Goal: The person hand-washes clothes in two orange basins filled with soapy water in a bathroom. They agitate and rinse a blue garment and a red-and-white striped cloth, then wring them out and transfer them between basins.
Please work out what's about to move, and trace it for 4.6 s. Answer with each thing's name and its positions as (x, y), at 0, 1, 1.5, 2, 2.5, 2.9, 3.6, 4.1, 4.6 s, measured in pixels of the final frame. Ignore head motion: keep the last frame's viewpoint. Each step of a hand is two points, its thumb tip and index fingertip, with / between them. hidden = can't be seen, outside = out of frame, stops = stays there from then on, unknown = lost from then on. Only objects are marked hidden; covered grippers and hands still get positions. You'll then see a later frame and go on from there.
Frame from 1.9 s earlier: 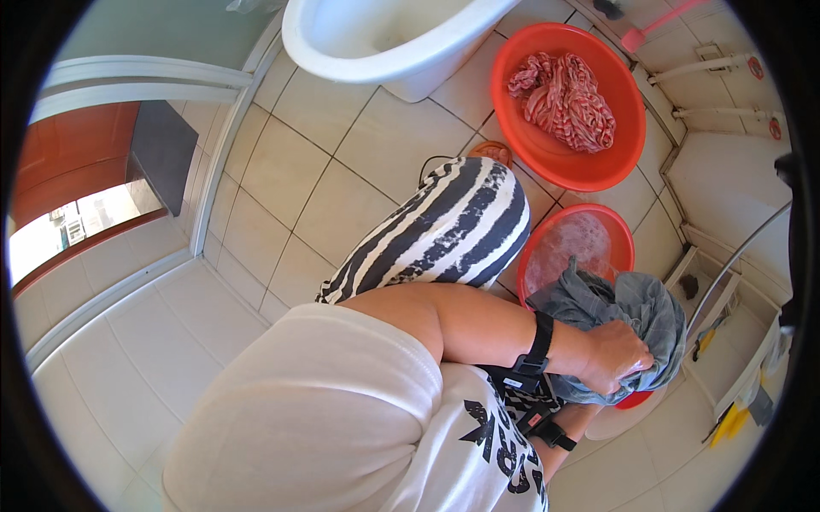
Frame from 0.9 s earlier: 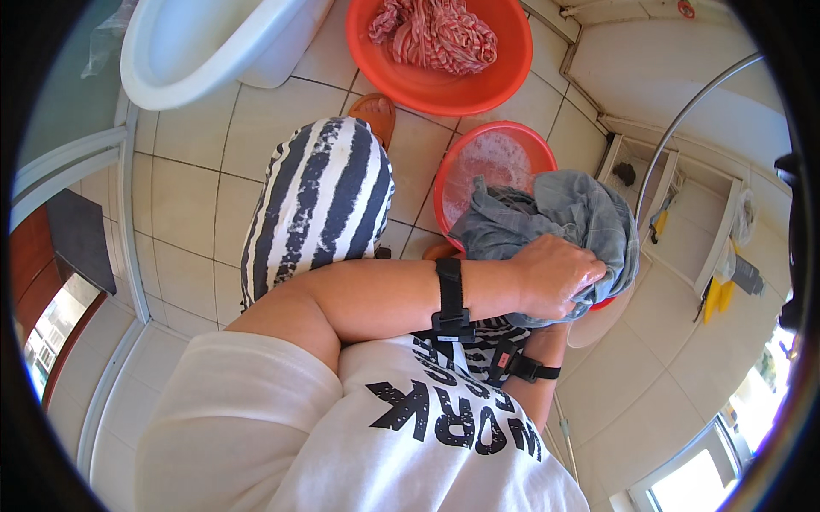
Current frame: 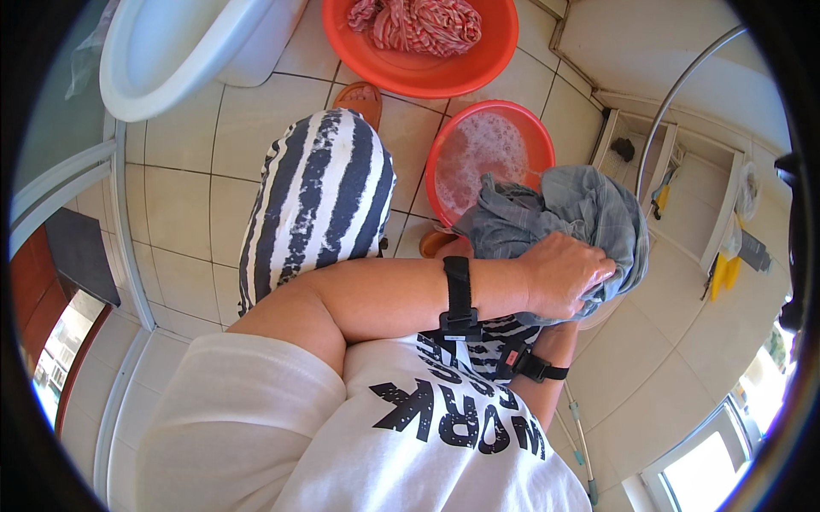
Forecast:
blue-grey garment: (561, 233) (549, 223) (543, 200) (494, 85) (315, 22) stops
smaller orange-red plastic basin: (488, 161) (488, 161) (488, 161) (488, 161) (488, 161) (503, 167) (486, 163) (499, 171) (559, 200)
left hand: (579, 296)/(593, 278) (578, 286)/(591, 267) (584, 276)/(595, 252) (597, 184)/(610, 158) (496, 130)/(499, 111) (456, 162)/(453, 148) (448, 124)/(440, 112) (478, 95)/(466, 85) (522, 54)/(508, 45)
right hand: (584, 280)/(574, 261) (584, 266)/(575, 245) (590, 243)/(579, 220) (593, 139)/(587, 122) (518, 166)/(513, 147) (543, 216)/(539, 208) (531, 200)/(538, 199) (549, 223)/(549, 223) (612, 286)/(611, 282)

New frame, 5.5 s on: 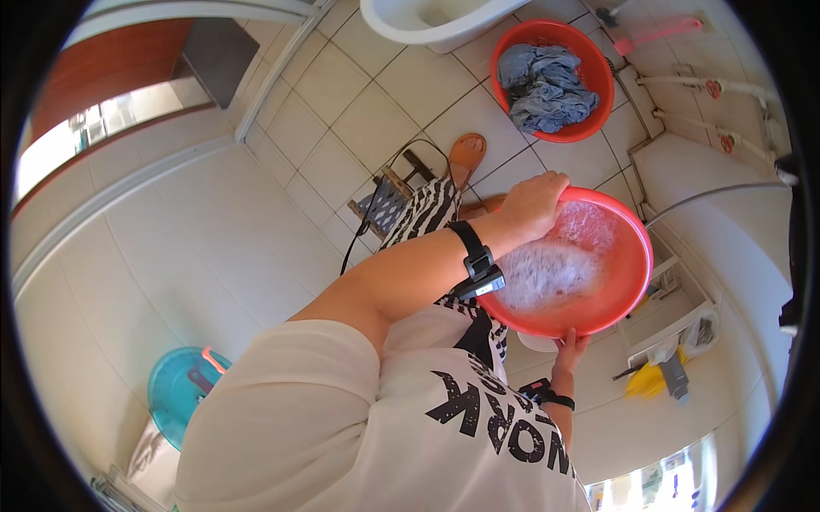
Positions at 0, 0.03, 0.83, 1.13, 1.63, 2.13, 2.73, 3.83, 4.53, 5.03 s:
smaller orange-red plastic basin: (564, 262) (560, 255) (585, 225) (632, 259) (671, 285) (674, 301) (669, 318) (655, 315) (501, 279) (439, 248)
left hand: (563, 199)/(561, 186) (554, 189)/(552, 177) (549, 129)/(543, 114) (623, 171)/(618, 158) (659, 212)/(649, 204) (635, 210)/(633, 210) (654, 237)/(649, 219) (639, 243)/(638, 230) (507, 200)/(511, 197) (457, 191)/(459, 184)
right hand: (571, 325)/(577, 320) (574, 319)/(580, 315) (622, 287)/(622, 283) (625, 299)/(625, 296) (653, 293)/(653, 287) (669, 293)/(669, 285) (672, 303)/(674, 299) (627, 327)/(632, 325) (472, 307)/(473, 310) (415, 285)/(415, 289)

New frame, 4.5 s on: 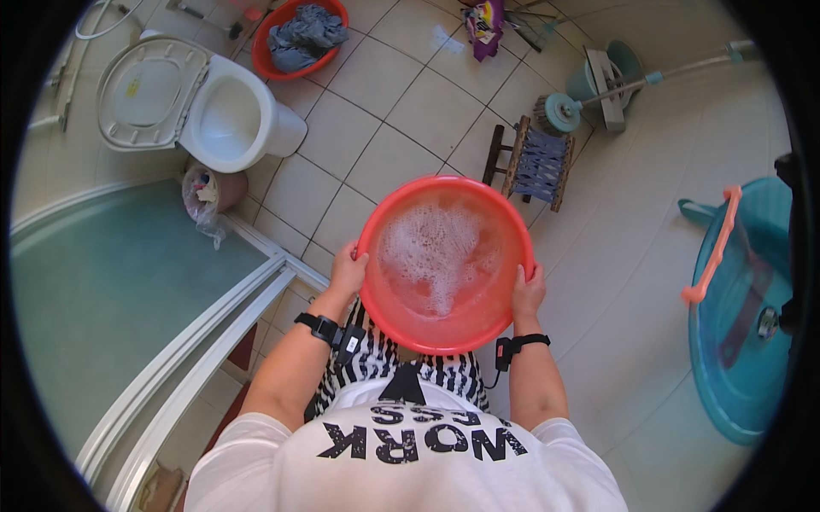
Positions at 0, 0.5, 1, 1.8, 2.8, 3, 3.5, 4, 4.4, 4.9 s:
smaller orange-red plastic basin: (446, 265) (445, 305) (436, 246) (459, 307) (430, 267) (428, 248) (401, 169) (377, 78) (378, 54) (401, 49)
left hand: (365, 254)/(366, 245) (391, 277)/(390, 270) (374, 238)/(371, 231) (401, 301)/(404, 295) (364, 252)/(371, 251) (358, 221)/(365, 222) (336, 165)/(338, 161) (341, 89)/(334, 85) (346, 60)/(334, 62) (375, 64)/(359, 64)
right hand: (520, 267)/(528, 262) (504, 313)/(512, 311) (494, 240)/(501, 236) (516, 290)/(519, 284) (509, 246)/(509, 238) (506, 261)/(506, 252) (493, 209)/(491, 203) (533, 179)/(534, 173) (506, 91)/(501, 89) (506, 10)/(509, 12)

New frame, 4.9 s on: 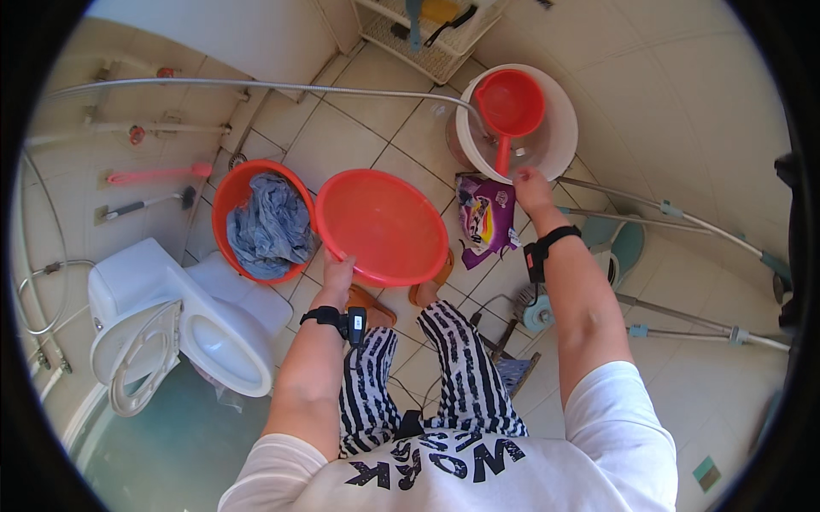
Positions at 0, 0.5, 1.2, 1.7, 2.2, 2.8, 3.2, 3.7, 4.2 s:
smaller orange-red plastic basin: (382, 228) (391, 222) (376, 234) (376, 234) (378, 199) (367, 161) (365, 179) stops
red plastic water ladle: (509, 104) (524, 97) (528, 119) (518, 116) (526, 119) (410, 163) (385, 189) (383, 188) (450, 139)
left hand: (353, 257)/(336, 239) (349, 263)/(334, 260) (363, 259)/(362, 254) (372, 239)/(368, 229) (384, 167)/(359, 151) (387, 206)/(385, 194) (387, 195)/(388, 187) (387, 191)/(388, 184) (367, 204)/(368, 198)
right hand: (514, 179)/(517, 173) (517, 155)/(524, 159) (538, 160)/(545, 154) (527, 151)/(528, 148) (548, 160)/(552, 155) (478, 223)/(480, 194) (449, 221)/(449, 196) (453, 211)/(440, 186) (505, 198)/(501, 174)

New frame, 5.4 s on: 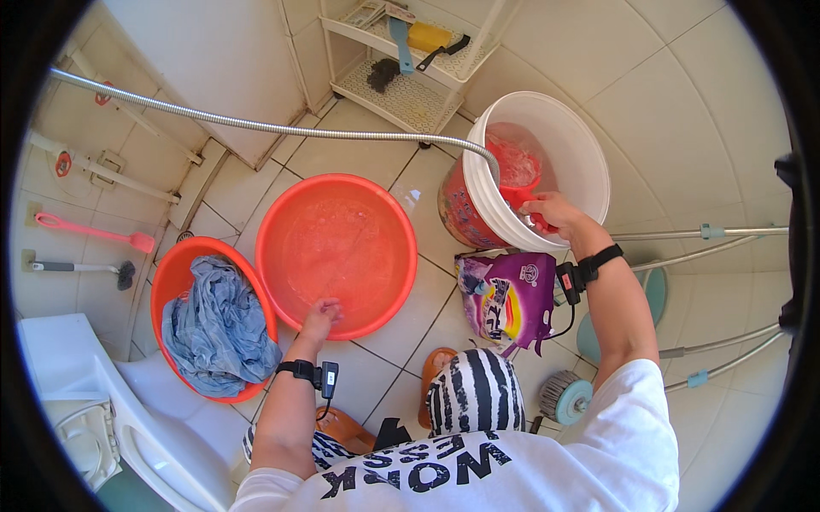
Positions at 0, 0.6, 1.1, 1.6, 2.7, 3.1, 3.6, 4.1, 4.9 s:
red plastic water ladle: (512, 166) (547, 139) (447, 213) (408, 257) (533, 173) (513, 170) (531, 157) (525, 156) (426, 242)
left hand: (337, 306)/(337, 301) (346, 307)/(347, 303) (371, 278)/(374, 277) (374, 277)/(378, 274) (345, 305)/(347, 300) (345, 308)/(347, 304) (342, 308)/(344, 304) (353, 303)/(356, 300) (382, 284)/(382, 278)
right hand: (524, 204)/(523, 209) (569, 208)/(567, 197) (526, 312)/(521, 265) (479, 308)/(470, 270) (559, 204)/(562, 192) (527, 203)/(531, 207) (551, 201)/(548, 195) (574, 268)/(576, 224) (507, 307)/(490, 267)

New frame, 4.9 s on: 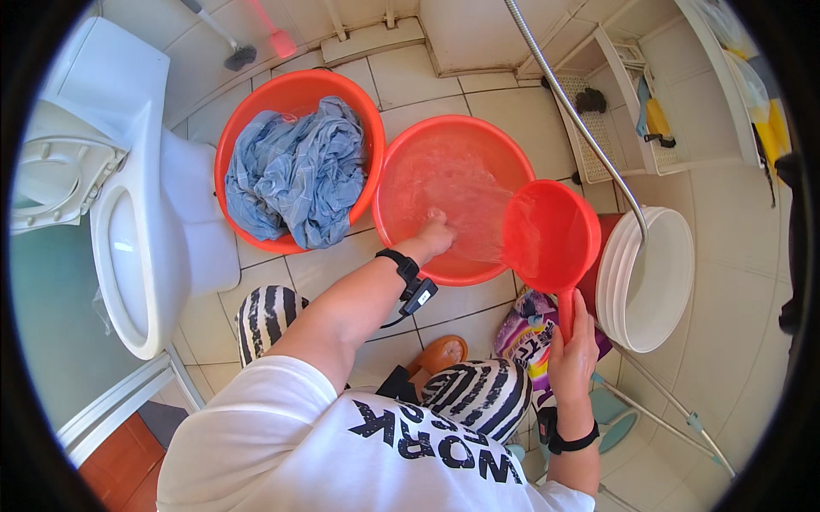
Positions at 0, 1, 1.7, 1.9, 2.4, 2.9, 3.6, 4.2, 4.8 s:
red plastic water ladle: (550, 236) (612, 258) (622, 236) (635, 234) (649, 233) (528, 249) (588, 228) (624, 254) (624, 241)
left hand: (452, 234)/(453, 229) (408, 225)/(410, 222) (405, 226)/(406, 225) (403, 225)/(405, 223) (428, 232)/(431, 231) (458, 244)/(462, 242) (452, 233)/(455, 231) (416, 220)/(417, 218) (411, 226)/(414, 225)
right hand: (563, 330)/(581, 292) (610, 293)/(614, 289) (618, 276)/(615, 274) (627, 290)/(625, 280) (641, 349)/(647, 317) (547, 343)/(558, 309) (602, 333)/(620, 302) (623, 294)/(630, 286) (630, 274)/(626, 276)

